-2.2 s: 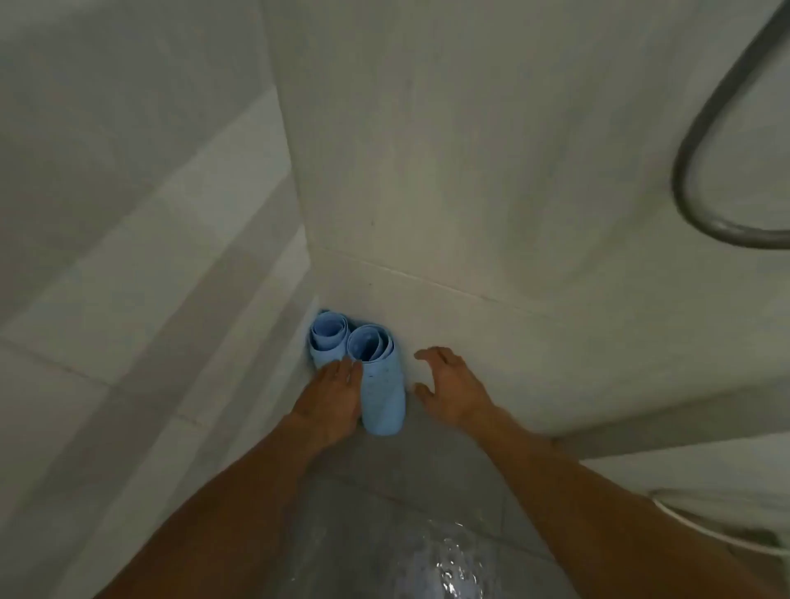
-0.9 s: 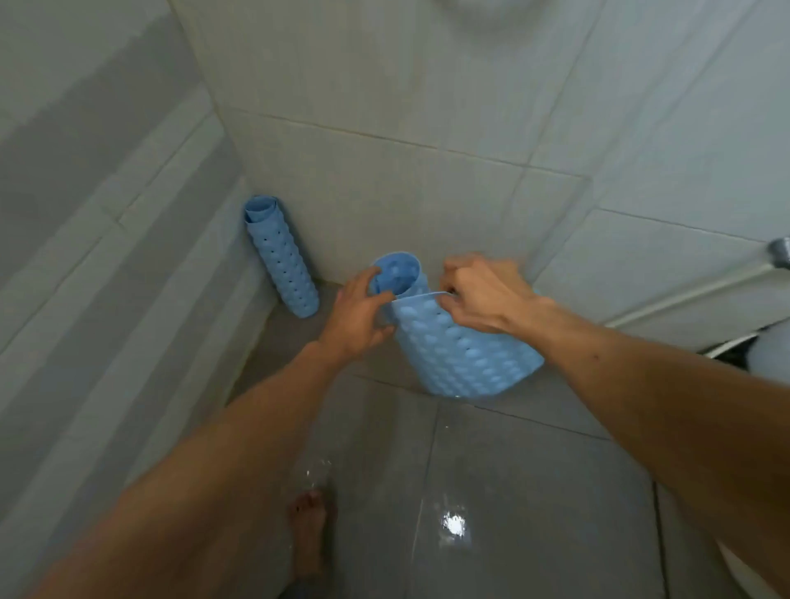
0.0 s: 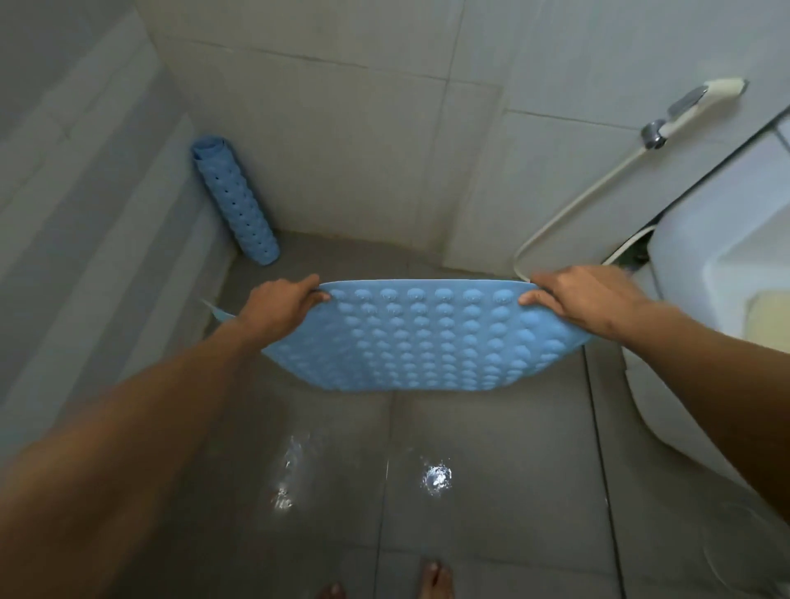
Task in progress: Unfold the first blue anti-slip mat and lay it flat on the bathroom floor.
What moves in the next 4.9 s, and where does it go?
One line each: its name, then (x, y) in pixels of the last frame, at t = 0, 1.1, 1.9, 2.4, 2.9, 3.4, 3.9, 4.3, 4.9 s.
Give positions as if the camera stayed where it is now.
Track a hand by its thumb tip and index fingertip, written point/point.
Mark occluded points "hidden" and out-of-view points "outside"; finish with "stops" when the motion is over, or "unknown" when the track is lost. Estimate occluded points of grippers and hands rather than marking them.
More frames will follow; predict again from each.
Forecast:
blue anti-slip mat: (417, 333) (418, 401) (409, 385) stops
left hand: (328, 291)/(310, 292) (376, 338)/(372, 327) (379, 353)/(368, 333) (378, 351)/(368, 333) (362, 326)/(351, 312) (363, 326)/(352, 314) (364, 326)/(351, 310) (366, 328)/(352, 309) (457, 341)/(443, 325)
right hand: (519, 295)/(543, 293) (480, 352)/(486, 336) (457, 369)/(467, 351) (455, 368)/(465, 352) (385, 332)/(393, 321) (386, 331)/(398, 322) (385, 331)/(396, 322) (395, 332)/(400, 320) (477, 344)/(481, 334)

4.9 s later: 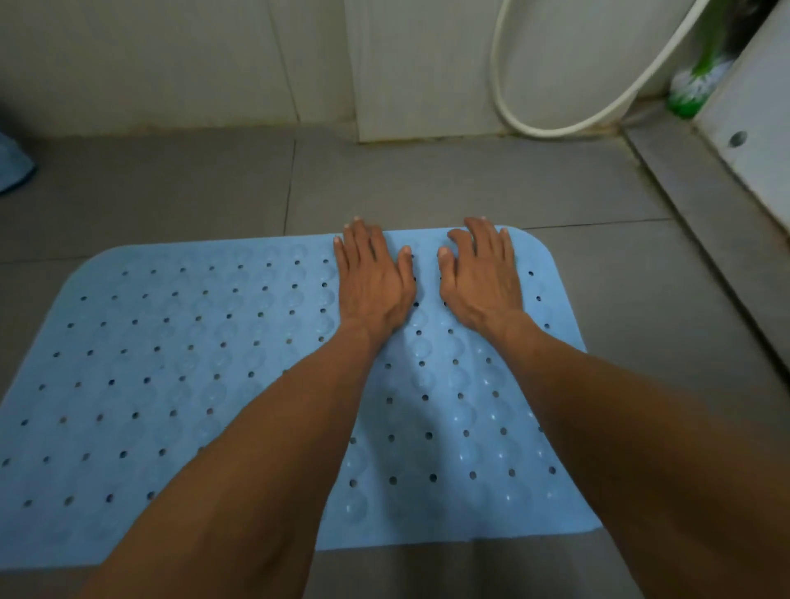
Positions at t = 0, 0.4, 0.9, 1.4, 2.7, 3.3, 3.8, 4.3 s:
left hand: (403, 251)/(370, 228) (412, 253)/(375, 226) (413, 250)/(377, 222) (293, 309)/(270, 274) (247, 379)/(217, 336) (234, 383)/(214, 339) outside unknown
right hand: (450, 246)/(458, 231) (452, 247)/(471, 234) (445, 245)/(467, 219) (450, 252)/(463, 234) (285, 372)/(323, 324) (281, 377)/(318, 327) (148, 298)/(205, 252) unknown

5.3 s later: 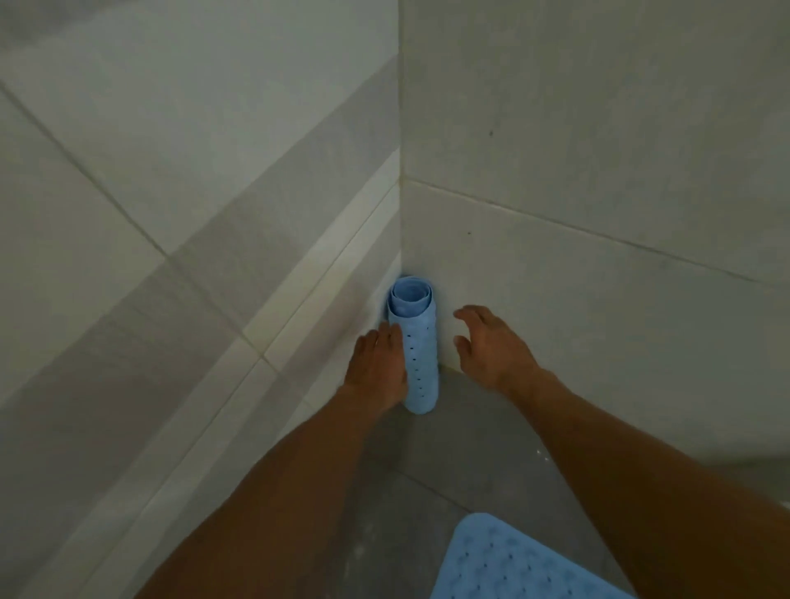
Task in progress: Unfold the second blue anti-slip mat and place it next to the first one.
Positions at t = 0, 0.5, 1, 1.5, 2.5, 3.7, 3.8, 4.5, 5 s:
blue anti-slip mat: (416, 343) (426, 363) (546, 483) outside outside outside outside outside outside
left hand: (402, 371)/(395, 327) (387, 384)/(394, 367) (603, 452)/(596, 443) unknown
right hand: (459, 340)/(459, 313) (446, 345)/(446, 325) (667, 471)/(655, 436) outside outside outside outside outside outside

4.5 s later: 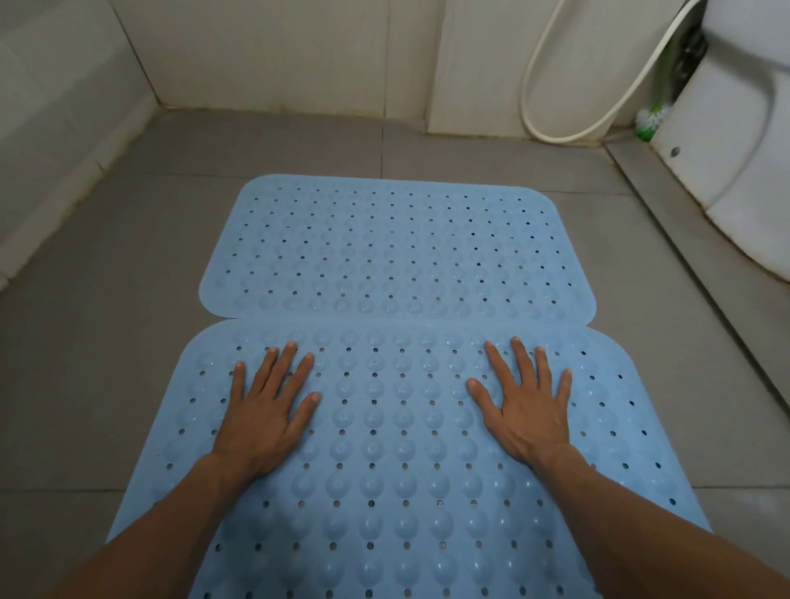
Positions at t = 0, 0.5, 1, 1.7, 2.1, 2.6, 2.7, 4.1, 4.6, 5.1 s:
blue anti-slip mat: (405, 457) (406, 461) (427, 459) (424, 469) stops
left hand: (314, 395)/(305, 352) (312, 402)/(305, 358) (314, 393)/(307, 351) (300, 357)/(278, 322) (306, 352)/(282, 316) (303, 351)/(281, 316) (303, 354)/(281, 319) (509, 352)/(476, 319) (507, 351)/(477, 323) (437, 402)/(411, 372)
right hand: (475, 383)/(497, 341) (475, 395)/(499, 350) (475, 386)/(498, 345) (338, 357)/(362, 332) (339, 350)/(366, 334) (341, 348)/(366, 332) (342, 349)/(365, 331) (544, 343)/(556, 332) (540, 348)/(551, 334) (547, 357)/(555, 344)

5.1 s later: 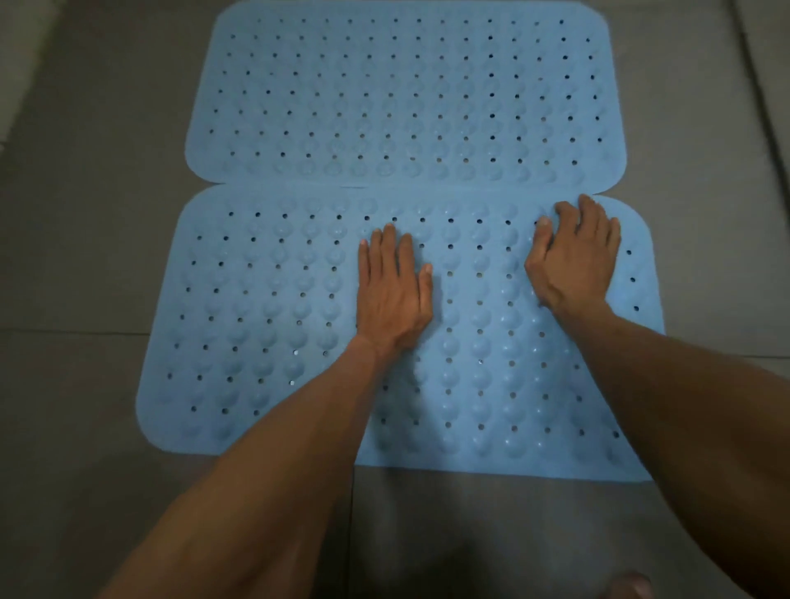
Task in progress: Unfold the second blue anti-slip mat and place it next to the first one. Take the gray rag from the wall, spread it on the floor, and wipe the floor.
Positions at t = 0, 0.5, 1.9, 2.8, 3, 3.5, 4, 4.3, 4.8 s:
left hand: (423, 269)/(401, 240) (379, 291)/(355, 264) (338, 225)/(321, 192) unknown
right hand: (548, 225)/(563, 212) (428, 303)/(451, 281) (452, 226)/(468, 222) unknown

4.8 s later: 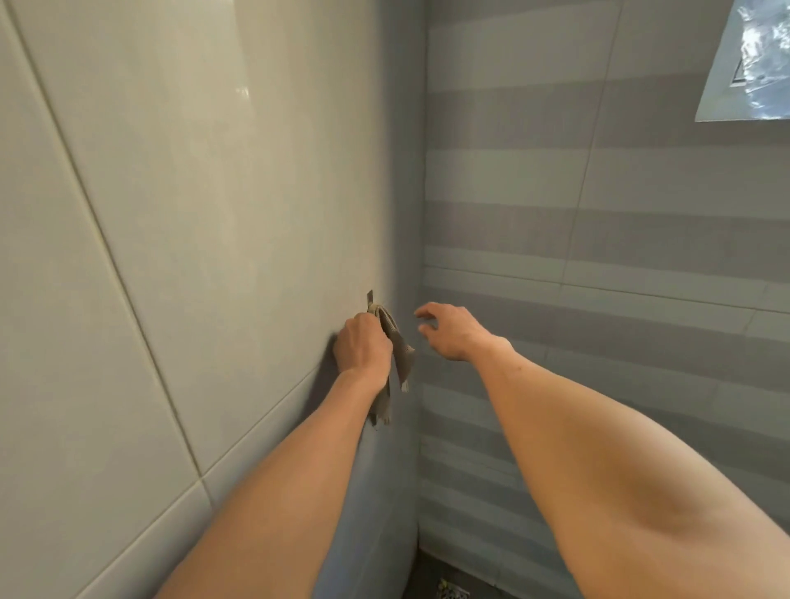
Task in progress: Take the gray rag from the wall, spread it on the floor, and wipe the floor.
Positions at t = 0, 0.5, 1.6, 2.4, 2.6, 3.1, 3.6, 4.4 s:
gray rag: (390, 361) (400, 336) (784, 549) outside outside outside outside outside
left hand: (371, 331)/(369, 333) (383, 310)/(373, 308) (698, 460)/(708, 471) outside outside outside outside outside
right hand: (424, 325)/(417, 313) (405, 302)/(400, 303) outside outside outside outside outside outside

